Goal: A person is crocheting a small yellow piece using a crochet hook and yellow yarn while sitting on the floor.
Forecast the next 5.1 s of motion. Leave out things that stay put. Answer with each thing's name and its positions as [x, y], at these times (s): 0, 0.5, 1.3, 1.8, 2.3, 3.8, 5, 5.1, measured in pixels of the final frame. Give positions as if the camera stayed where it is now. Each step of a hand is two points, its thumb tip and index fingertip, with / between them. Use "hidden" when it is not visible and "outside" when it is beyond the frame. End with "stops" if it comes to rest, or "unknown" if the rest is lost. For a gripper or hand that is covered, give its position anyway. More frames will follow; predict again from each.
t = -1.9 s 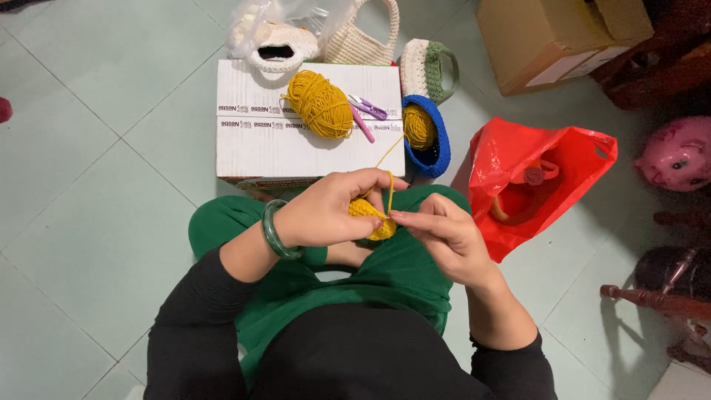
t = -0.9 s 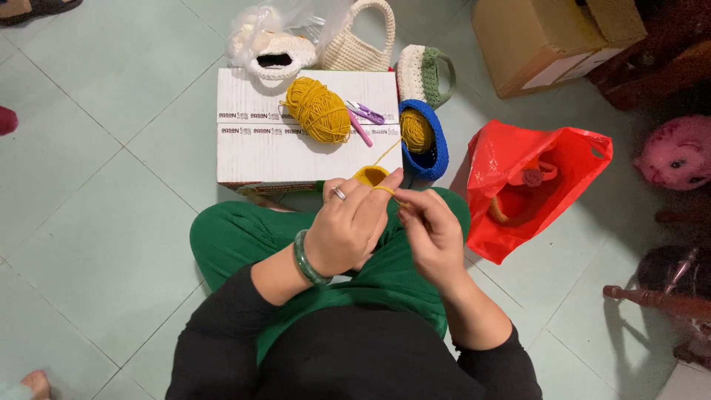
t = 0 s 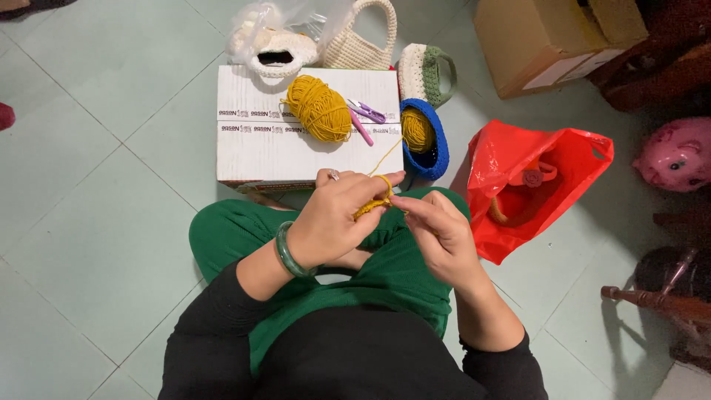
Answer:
small yellow crochet piece: [372, 204] [375, 204] [359, 235] [360, 235] [376, 226] [376, 193] [374, 213] [372, 218]
yellow-handled crochet hook: [400, 207] [408, 204] [408, 225] [409, 224] [395, 218] [401, 190] [412, 207] [412, 210]
left hand: [385, 209]/[392, 194] [392, 212]/[407, 167] [362, 232]/[403, 209] [362, 232]/[404, 207] [377, 230]/[405, 196] [387, 203]/[390, 154] [378, 216]/[400, 170] [375, 219]/[400, 176]
right hand: [409, 214]/[392, 196] [411, 209]/[419, 199] [415, 220]/[407, 221] [412, 223]/[408, 221] [408, 224]/[392, 215] [417, 201]/[398, 185] [413, 207]/[413, 200] [413, 208]/[414, 205]

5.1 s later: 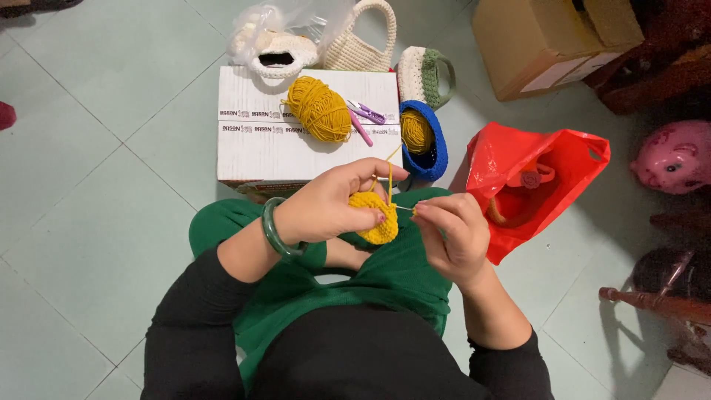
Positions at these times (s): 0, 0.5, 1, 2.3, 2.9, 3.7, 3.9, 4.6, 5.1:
small yellow crochet piece: [373, 218] [364, 230] [378, 221] [383, 195] [387, 194] [371, 222] [361, 229] [379, 216] [382, 194]
yellow-handled crochet hook: [413, 210] [414, 225] [401, 219] [407, 197] [410, 210] [413, 212] [413, 222] [400, 216] [407, 215]
left hand: [376, 219]/[401, 177] [367, 229]/[400, 204] [377, 229]/[402, 195] [393, 208]/[399, 160] [394, 205]/[411, 193] [380, 223]/[404, 188] [367, 231]/[400, 203] [381, 227]/[405, 196] [376, 215]/[403, 193]
right hand: [414, 208]/[415, 205] [419, 224]/[413, 221] [411, 225]/[394, 210] [413, 202]/[408, 191] [412, 215]/[402, 200] [416, 210]/[412, 208] [422, 217]/[412, 219] [409, 221]/[394, 210] [414, 218]/[396, 209]

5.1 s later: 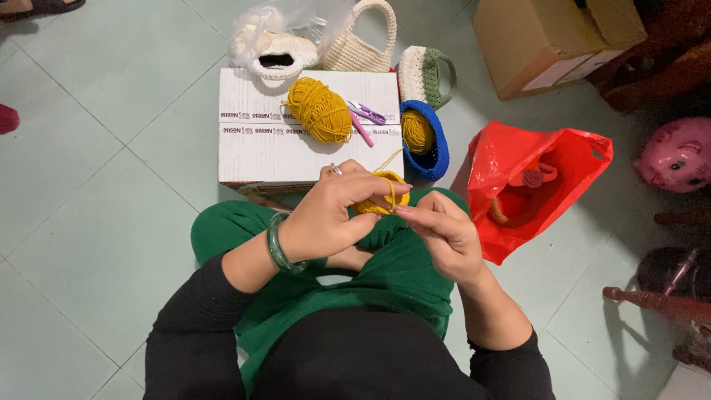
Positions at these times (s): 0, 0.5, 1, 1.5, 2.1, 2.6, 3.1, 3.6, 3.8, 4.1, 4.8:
small yellow crochet piece: [381, 194] [378, 202] [377, 184] [377, 175] [373, 188] [383, 189] [380, 202] [366, 219] [362, 223] [379, 218] [379, 196]
yellow-handled crochet hook: [407, 215] [415, 214] [423, 213] [424, 205] [418, 203] [406, 206] [410, 202] [409, 212] [412, 218] [400, 214] [426, 216]
left hand: [376, 216]/[402, 193] [380, 218]/[399, 187] [383, 205]/[400, 180] [388, 192]/[398, 176] [383, 201]/[386, 161] [389, 198]/[400, 186] [388, 209]/[397, 166] [373, 220]/[400, 190] [369, 221]/[398, 198] [385, 226]/[405, 200] [380, 212]/[400, 199]
right hand: [414, 218]/[396, 209] [420, 215]/[397, 207] [429, 213]/[397, 197] [426, 209]/[396, 188] [423, 200]/[392, 187] [411, 212]/[398, 195] [412, 201]/[413, 197] [417, 211]/[410, 212] [417, 216]/[411, 215] [411, 219]/[394, 206] [430, 219]/[396, 204]

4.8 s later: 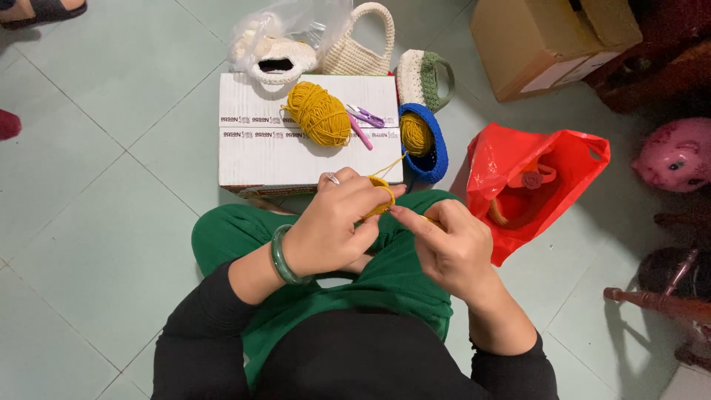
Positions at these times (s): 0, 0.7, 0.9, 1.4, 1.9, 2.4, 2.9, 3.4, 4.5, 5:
small yellow crochet piece: [377, 198] [368, 176] [377, 182] [375, 206] [378, 206] [374, 206] [370, 190] [363, 182] [376, 189] [373, 200]
yellow-handled crochet hook: [424, 218] [415, 213] [412, 212] [405, 209] [406, 209] [420, 217] [418, 214] [415, 214] hidden hidden
left hand: [378, 214]/[398, 200] [387, 204]/[407, 186] [382, 202]/[398, 178] [378, 212]/[390, 194] [381, 216]/[393, 185] [382, 215]/[394, 186] [382, 203]/[392, 188] [378, 196]/[387, 187] [386, 195]/[386, 158] [381, 199]/[394, 182]
right hand: [428, 221]/[394, 206] [424, 218]/[395, 198] [422, 215]/[394, 196] [415, 217]/[398, 203] [414, 215]/[398, 202] [426, 215]/[393, 204] [422, 214]/[391, 196] [414, 213]/[387, 196] [411, 196]/[392, 181] [419, 210]/[393, 191]

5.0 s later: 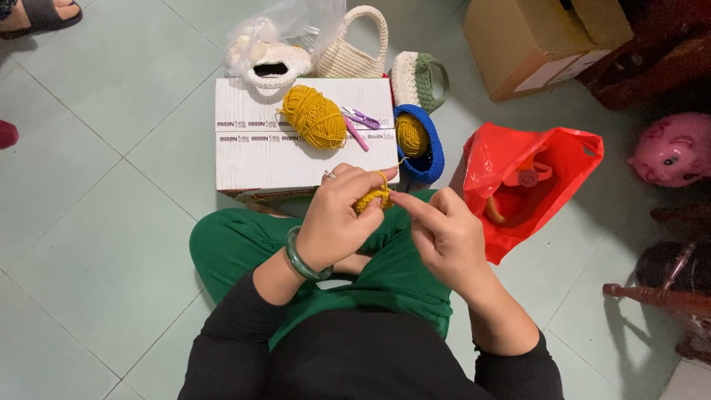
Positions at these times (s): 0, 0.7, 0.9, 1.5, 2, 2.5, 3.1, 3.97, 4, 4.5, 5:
small yellow crochet piece: [372, 200] [373, 205] [377, 207] [376, 214] [372, 227] [381, 208] [375, 207] [372, 173] [372, 172] [380, 195] [373, 199]
yellow-handled crochet hook: hidden [407, 212] [402, 213] [407, 204] [409, 222] [405, 219] hidden hidden hidden [397, 195] [400, 201]
left hand: [381, 200]/[392, 183] [384, 209]/[395, 194] [388, 210]/[399, 199] [380, 213]/[394, 180] [376, 226]/[400, 202] [382, 215]/[398, 199] [380, 220]/[392, 203] [388, 197]/[404, 183] [388, 196]/[405, 182] [391, 205]/[389, 168] [377, 200]/[391, 180]
right hand: [418, 210]/[392, 192] [414, 218]/[398, 203] [408, 218]/[394, 200] [414, 206]/[407, 198] [417, 224]/[407, 216] [409, 221]/[395, 206] [421, 222]/[394, 213] [418, 217]/[393, 196] [417, 215]/[393, 194] [403, 199]/[394, 183] [413, 213]/[395, 194]

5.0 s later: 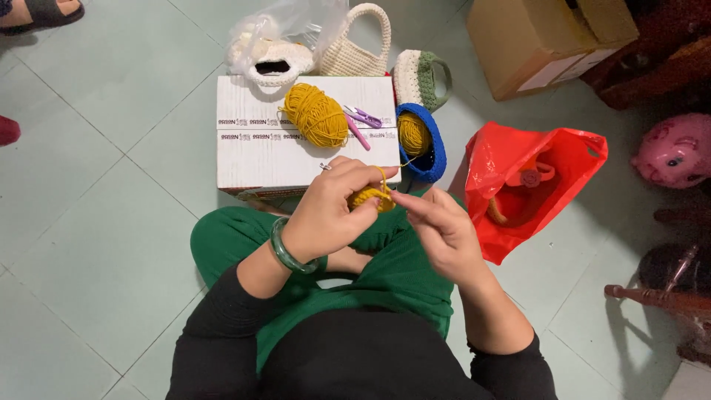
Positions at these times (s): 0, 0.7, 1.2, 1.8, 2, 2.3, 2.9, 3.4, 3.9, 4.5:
small yellow crochet piece: [371, 199] [372, 222] [363, 236] [371, 208] [372, 210] [375, 207] [376, 203] [377, 217] [377, 220] [383, 209]
yellow-handled crochet hook: [399, 201] [403, 209] [403, 222] [399, 215] [397, 215] [402, 209] [407, 210] [404, 210] [405, 221] [416, 208]
left hand: [376, 200]/[389, 179] [382, 224]/[399, 178] [374, 236]/[400, 198] [384, 222]/[377, 214] [384, 220]/[379, 212] [390, 216]/[390, 198] [389, 206]/[382, 166] [384, 219]/[386, 180] [385, 221]/[390, 209] [389, 224]/[390, 214]
right hand: [412, 212]/[393, 194] [414, 211]/[405, 199] [416, 220]/[403, 215] [399, 219]/[386, 198] [399, 217]/[385, 197] [404, 215]/[394, 195] [402, 209]/[402, 203] [412, 214]/[402, 207] [411, 222]/[402, 200] [393, 208]/[390, 204]

